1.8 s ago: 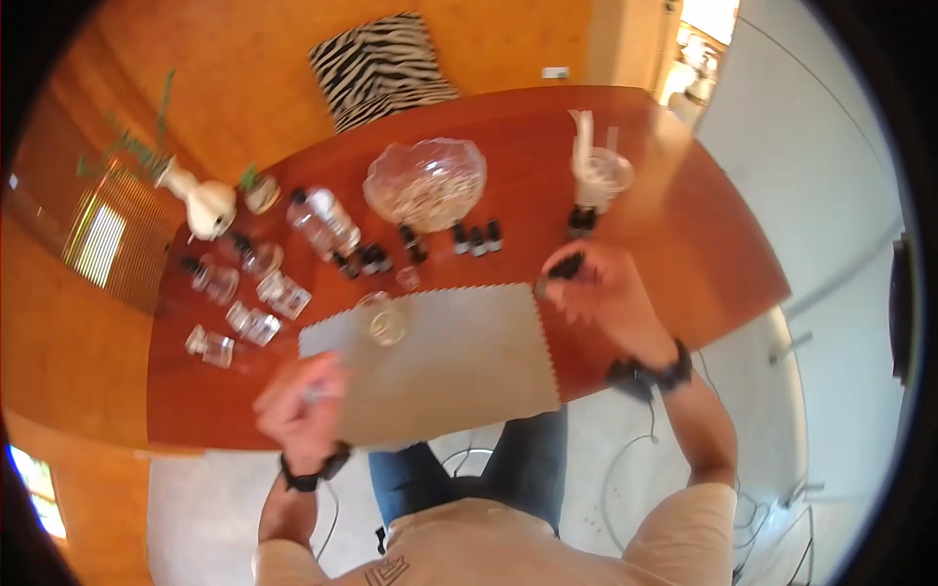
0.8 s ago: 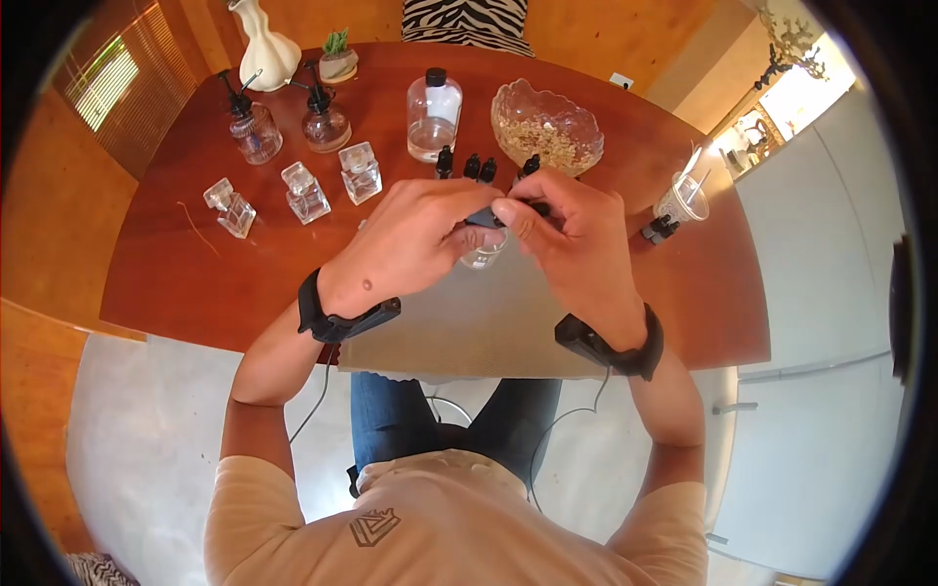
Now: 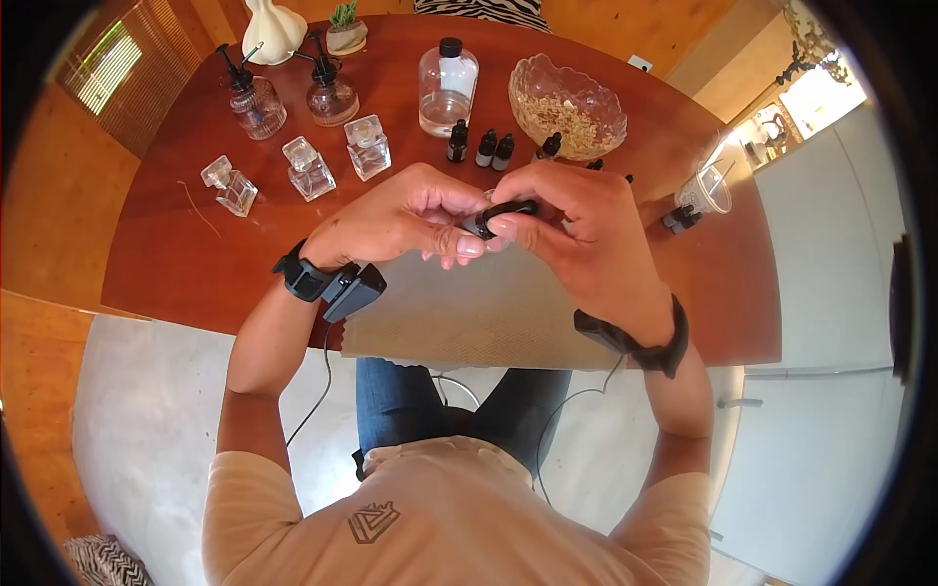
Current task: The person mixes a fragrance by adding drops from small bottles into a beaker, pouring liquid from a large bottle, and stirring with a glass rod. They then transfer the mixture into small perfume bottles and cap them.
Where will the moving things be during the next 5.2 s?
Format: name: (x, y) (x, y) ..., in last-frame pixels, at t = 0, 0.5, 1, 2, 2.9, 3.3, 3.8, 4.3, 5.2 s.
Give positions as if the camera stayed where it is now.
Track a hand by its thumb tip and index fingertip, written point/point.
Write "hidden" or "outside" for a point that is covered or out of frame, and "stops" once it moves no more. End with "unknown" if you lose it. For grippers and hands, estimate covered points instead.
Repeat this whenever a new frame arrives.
small amber bottle with grey label: (471, 226) (457, 240) (434, 190) (459, 201) (450, 204) (466, 204) (711, 248) (700, 238) (700, 238)
black dropper cap: (507, 214) (492, 220) (615, 144) (491, 185) (481, 192) (496, 192) (727, 243) (712, 230) (711, 231)
left hand: (482, 253)/(497, 241) (463, 256)/(479, 265) (425, 198)/(458, 208) (468, 223)/(478, 217) (462, 230)/(466, 221) (467, 226)/(478, 214) (438, 139)/(461, 135) (423, 129)/(439, 135) (425, 134)/(441, 134)
right hand: (515, 227)/(501, 204) (504, 232)/(488, 207) (577, 170)/(579, 144) (486, 206)/(484, 192) (473, 208)/(491, 191) (476, 207)/(482, 189) (714, 242)/(717, 238) (699, 234)/(706, 221) (682, 236)/(686, 227)

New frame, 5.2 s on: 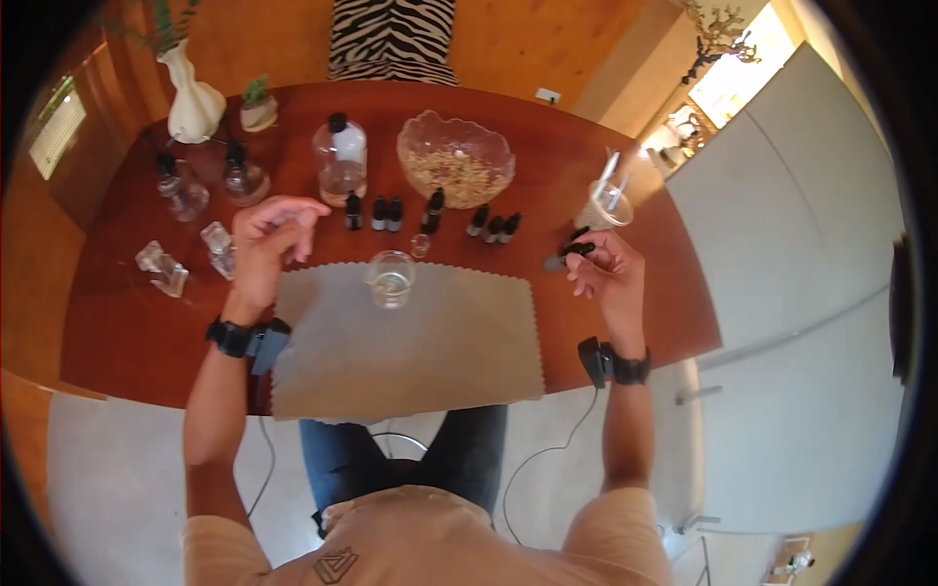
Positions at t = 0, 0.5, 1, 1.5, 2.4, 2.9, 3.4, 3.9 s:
small amber bottle with grey label: (555, 262) (359, 245) (346, 271) (352, 269) (324, 265) (334, 250) (333, 262) (337, 266)
black dropper cap: (579, 249) (379, 230) (359, 266) (375, 256) (432, 197) (418, 201) (342, 244) (353, 253)
left hand: (310, 214)/(325, 211) (352, 257)/(368, 241) (357, 266)/(361, 280) (359, 270)/(369, 282) (318, 250)/(342, 273) (329, 243)/(352, 255) (336, 259)/(354, 266) (348, 263)/(364, 262)
right hand: (568, 259)/(572, 249) (371, 250)/(376, 226) (365, 273)/(362, 252) (384, 273)/(377, 257) (425, 218)/(429, 195) (409, 216)/(414, 197) (353, 258)/(358, 239) (357, 249)/(378, 234)

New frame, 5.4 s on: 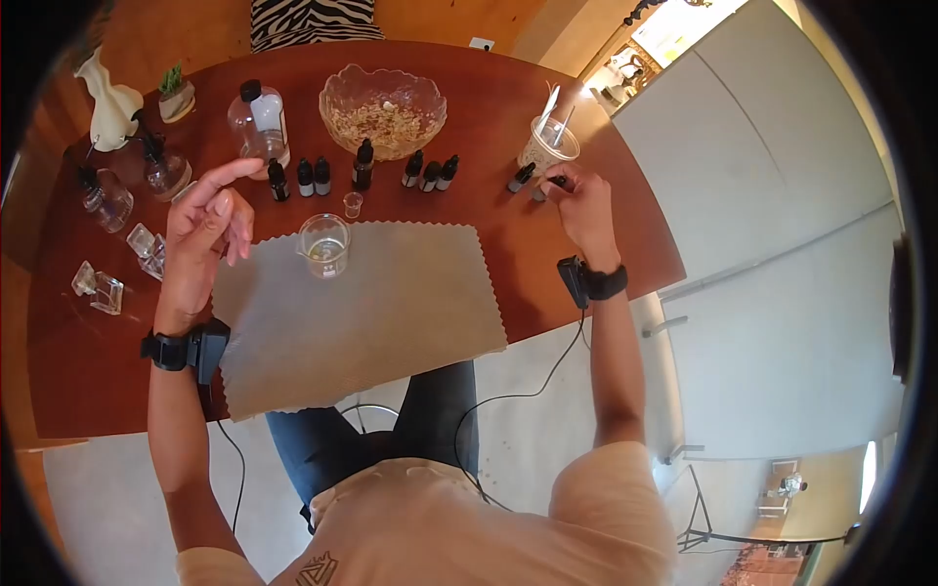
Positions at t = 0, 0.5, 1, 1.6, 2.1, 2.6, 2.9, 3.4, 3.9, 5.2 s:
small amber bottle with grey label: (516, 183) (516, 183) (518, 183) (254, 217) (245, 228) (253, 222) (256, 228) (244, 225) (258, 222) (236, 262)
black dropper cap: (526, 171) (526, 171) (532, 168) (278, 188) (272, 202) (261, 200) (265, 207) (326, 129) (324, 160) (229, 253)
left hand: (227, 188)/(259, 165) (234, 194)/(257, 175) (233, 193)/(256, 177) (275, 234)/(290, 207) (271, 227)/(281, 226) (262, 218)/(278, 234) (260, 224)/(282, 236) (238, 220)/(269, 235) (257, 219)/(281, 231) (232, 249)/(276, 246)
right hand: (544, 185)/(543, 178) (542, 182)/(542, 174) (525, 176)/(532, 164) (283, 199)/(287, 181) (271, 214)/(275, 203) (276, 211)/(265, 193) (276, 216)/(263, 200) (328, 152)/(319, 129) (321, 184)/(319, 162) (263, 248)/(238, 236)

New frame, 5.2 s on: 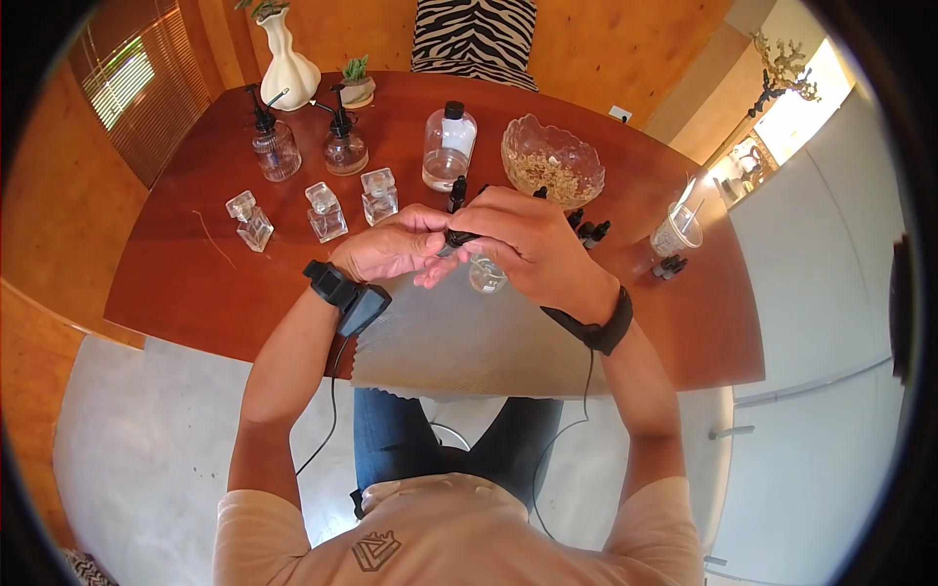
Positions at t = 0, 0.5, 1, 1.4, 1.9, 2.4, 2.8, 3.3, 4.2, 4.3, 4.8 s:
small amber bottle with grey label: (447, 246) (447, 236) (454, 235) (457, 234) (462, 236) (616, 224) (652, 263) stops
black dropper cap: (463, 236) (475, 220) (478, 223) (480, 225) (484, 227) (642, 223) (663, 251) stops
left hand: (444, 235)/(474, 248) (453, 233)/(471, 242) (457, 235)/(474, 244) (458, 234)/(473, 246) (456, 239)/(469, 248) (456, 201)/(478, 199) (446, 192)/(469, 189) (448, 204)/(461, 207) (459, 229)/(462, 239) (458, 230)/(462, 240) (455, 235)/(460, 240)
right hand: (478, 244)/(465, 227) (461, 233)/(483, 224) (473, 228)/(486, 224) (480, 237)/(476, 223) (467, 235)/(477, 232) (627, 226)/(629, 222) (656, 255)/(661, 250) (614, 282)/(613, 286) (565, 305)/(581, 307) (566, 305)/(580, 308) (459, 111)/(473, 103)

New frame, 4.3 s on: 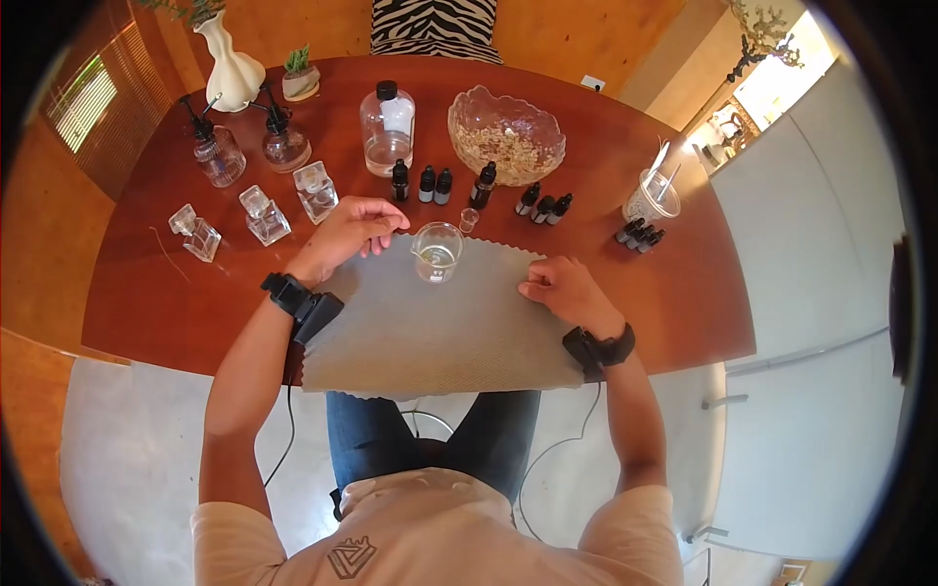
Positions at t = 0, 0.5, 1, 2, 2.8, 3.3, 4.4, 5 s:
large clear bottle with white label: (388, 133) (388, 134) (383, 64) (401, 192) (360, 218) (335, 237) stops
black screw cap: (385, 89) (386, 90) (420, 15) (421, 146) (505, 235) (487, 250) stops
left hand: (398, 219)/(405, 229) (396, 225)/(403, 229) (380, 198)/(391, 193) (401, 257)/(382, 140) (343, 268)/(383, 175) (338, 277)/(375, 199) (341, 280)/(375, 198) (334, 283)/(384, 208)
right hand: (526, 290)/(543, 292) (388, 91)/(405, 81) (390, 25)/(417, 26) (415, 161)/(409, 137) (508, 226)/(496, 224) (492, 237)/(475, 242) stops

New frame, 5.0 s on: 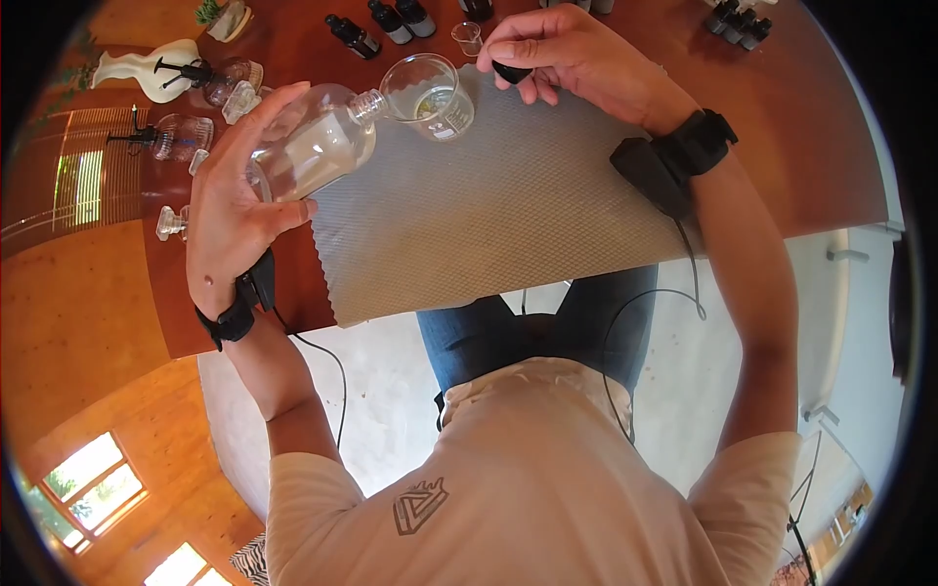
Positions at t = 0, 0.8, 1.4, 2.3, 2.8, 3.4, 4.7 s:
large clear bottle with white label: (312, 144) (313, 143) (311, 143) (311, 142) (310, 141) (237, 81) (230, 155)
black screw cap: (511, 69) (513, 72) (514, 72) (516, 77) (516, 76) (504, 78) (119, 154)
left hand: (300, 208)/(305, 87) (300, 212)/(309, 84) (299, 211)/(308, 82) (296, 208)/(312, 77) (297, 212)/(313, 78) (268, 151)/(237, 32) (254, 219)/(216, 79)
right hand: (498, 48)/(485, 69) (501, 51)/(487, 72) (503, 54)/(486, 73) (506, 56)/(493, 79) (499, 58)/(492, 79) (500, 58)/(488, 69) (125, 161)/(119, 158)

